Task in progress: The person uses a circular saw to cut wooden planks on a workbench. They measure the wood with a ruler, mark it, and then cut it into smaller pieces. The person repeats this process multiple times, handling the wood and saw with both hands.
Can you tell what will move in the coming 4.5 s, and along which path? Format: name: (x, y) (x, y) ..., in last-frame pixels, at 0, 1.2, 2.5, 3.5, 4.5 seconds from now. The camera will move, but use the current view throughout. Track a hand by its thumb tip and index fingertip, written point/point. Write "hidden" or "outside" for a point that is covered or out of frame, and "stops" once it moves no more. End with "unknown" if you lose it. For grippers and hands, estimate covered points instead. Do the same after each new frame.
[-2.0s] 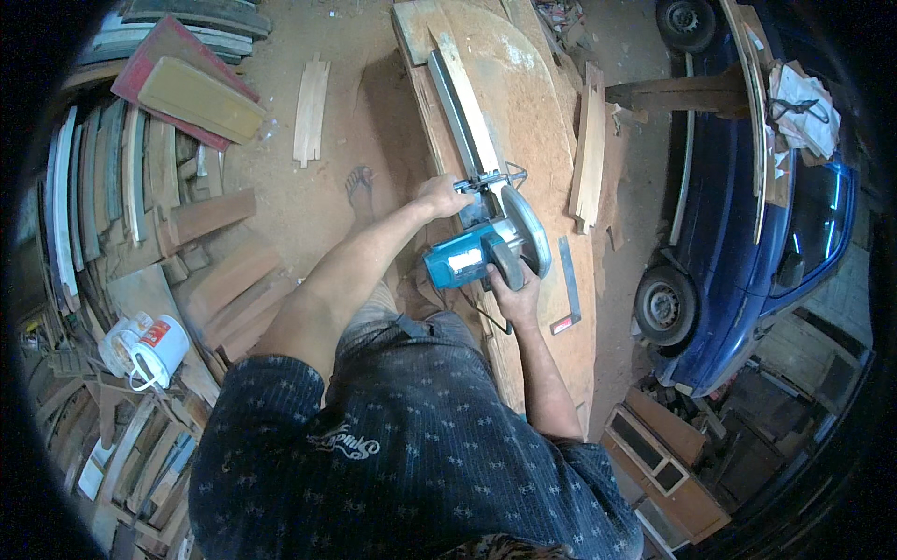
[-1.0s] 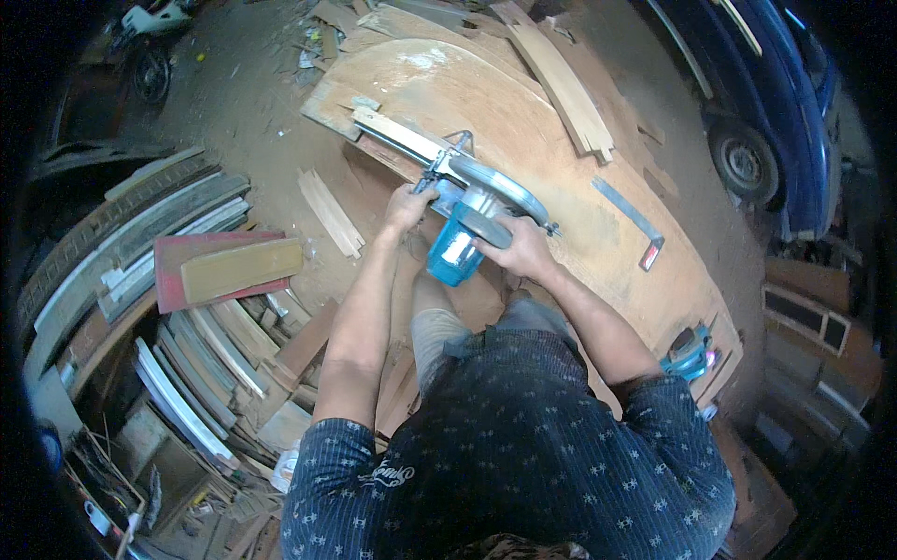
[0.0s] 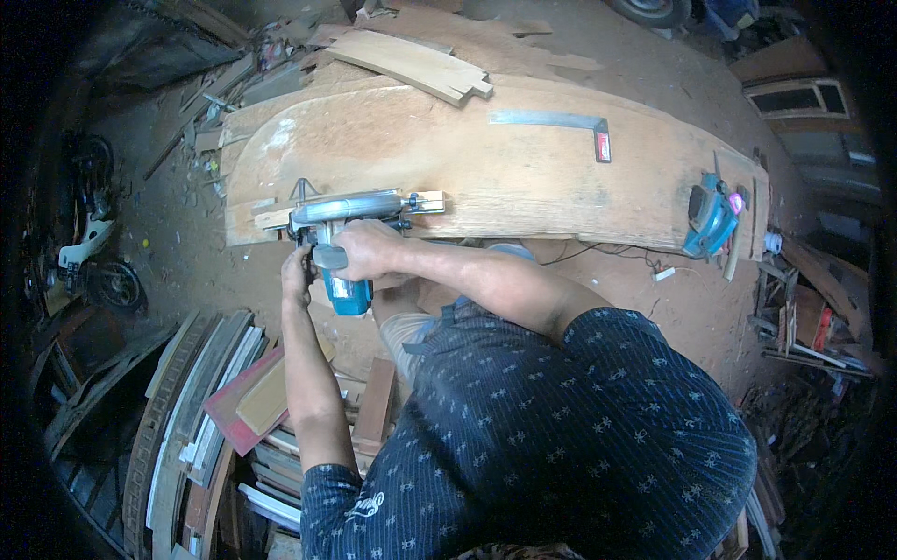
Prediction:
blue circular saw: (341, 238) (312, 249) (273, 248) (229, 259) (662, 116)
pale grooved wooden plank: (278, 218) (278, 218) (278, 218) (278, 218) (344, 217)
left hand: (307, 244)/(311, 252) (300, 244)/(303, 248) (266, 249)/(271, 255) (233, 259)/(240, 265) (419, 221)/(414, 195)
right hand: (340, 272)/(347, 258) (329, 265)/(329, 245) (281, 272)/(287, 254) (230, 284)/(243, 261) (620, 115)/(620, 109)

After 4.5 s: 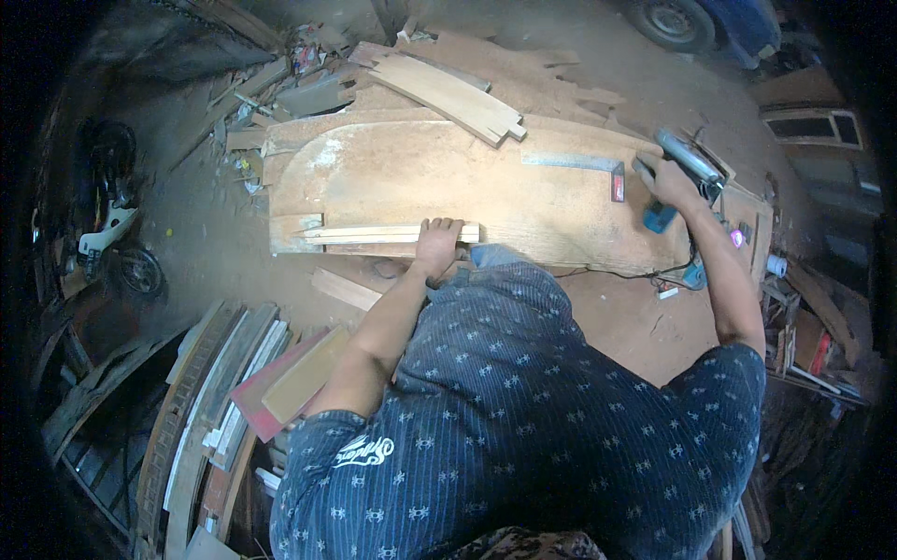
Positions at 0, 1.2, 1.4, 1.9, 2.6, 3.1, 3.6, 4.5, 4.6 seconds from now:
blue circular saw: (677, 175) (680, 210) stops
pale grooved wooden plank: (392, 234) (424, 174) (433, 155) (434, 152) (434, 154) (436, 152) (438, 141) (447, 118) (446, 118)
metal try square ruler with red handle: (580, 162) (548, 152) (558, 142) (545, 170) (530, 167) (532, 164) (540, 167) (529, 167) (529, 165)
left hand: (460, 242)/(457, 219) (441, 223)/(407, 201) (458, 203)/(422, 172) (470, 204)/(439, 174) (468, 206)/(440, 181) (472, 202)/(445, 176) (472, 197)/(438, 176) (463, 189)/(439, 179) (464, 189)/(438, 180)
right hand: (641, 169)/(642, 161) (569, 174)/(568, 159) (572, 164)/(578, 161) (571, 192)/(573, 178) (555, 186)/(562, 164) (559, 181)/(562, 161) (566, 185)/(566, 169) (554, 186)/(561, 174) (555, 182)/(562, 172)

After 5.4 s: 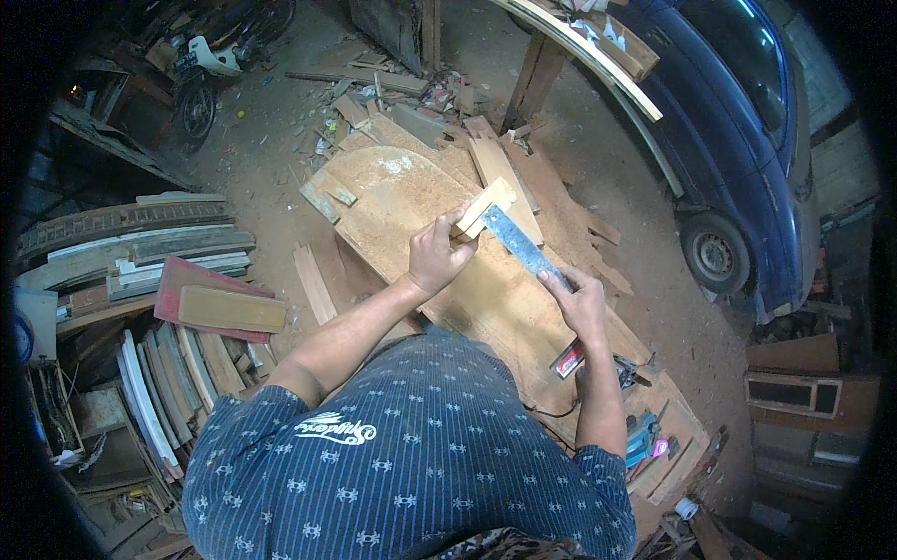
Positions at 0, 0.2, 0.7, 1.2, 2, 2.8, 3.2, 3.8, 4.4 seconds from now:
pale grooved wooden plank: (485, 206) (484, 205) (484, 204) (478, 205) (436, 229) (424, 241) (427, 240) (384, 246) (384, 244)
metal try square ruler with red handle: (533, 258) (532, 257) (530, 255) (560, 242) (578, 306) stops
left hand: (472, 238)/(461, 212) (471, 236)/(460, 212) (471, 233)/(459, 211) (468, 233)/(451, 209) (417, 246)/(417, 216) (405, 248)/(408, 222) (400, 250)/(402, 217) (335, 357)/(320, 352) (298, 315)/(298, 314)
right hand: (543, 275)/(552, 279) (542, 274)/(552, 278) (541, 273)/(550, 278) (566, 262)/(567, 268) (479, 234)/(476, 233) (487, 278)/(489, 275) (456, 269)/(471, 226) (411, 283)/(421, 269) (492, 311)/(510, 304)

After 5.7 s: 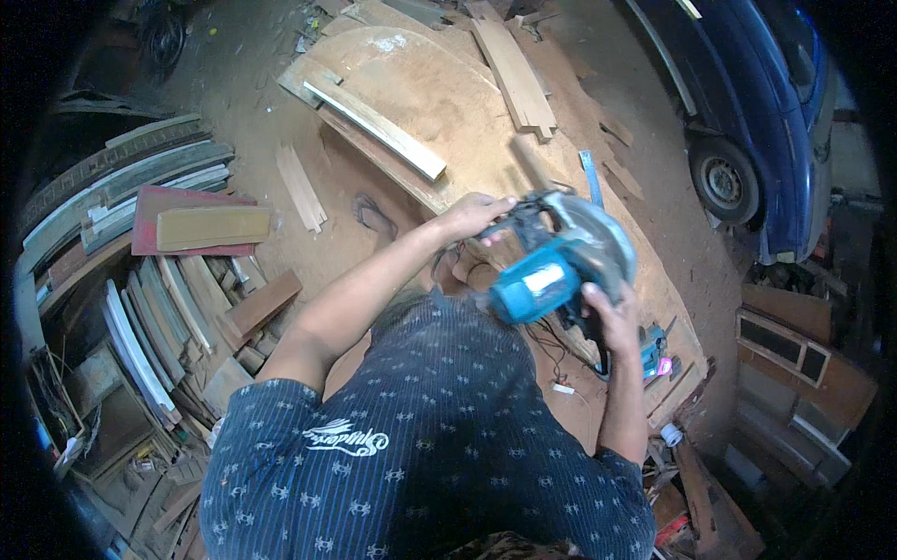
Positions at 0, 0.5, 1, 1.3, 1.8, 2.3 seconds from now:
blue circular saw: (561, 262) (482, 237) (468, 215) (466, 214) (451, 209) (429, 200)
left hand: (515, 201)/(508, 223) (452, 199)/(444, 209) (424, 186)/(419, 195) (421, 184)/(417, 193) (411, 176)/(406, 183) (394, 169)/(388, 177)
right hand: (586, 288)/(587, 274) (487, 267)/(492, 240) (456, 237)/(467, 230) (451, 233)/(464, 224) (439, 226)/(450, 214) (419, 217)/(431, 205)

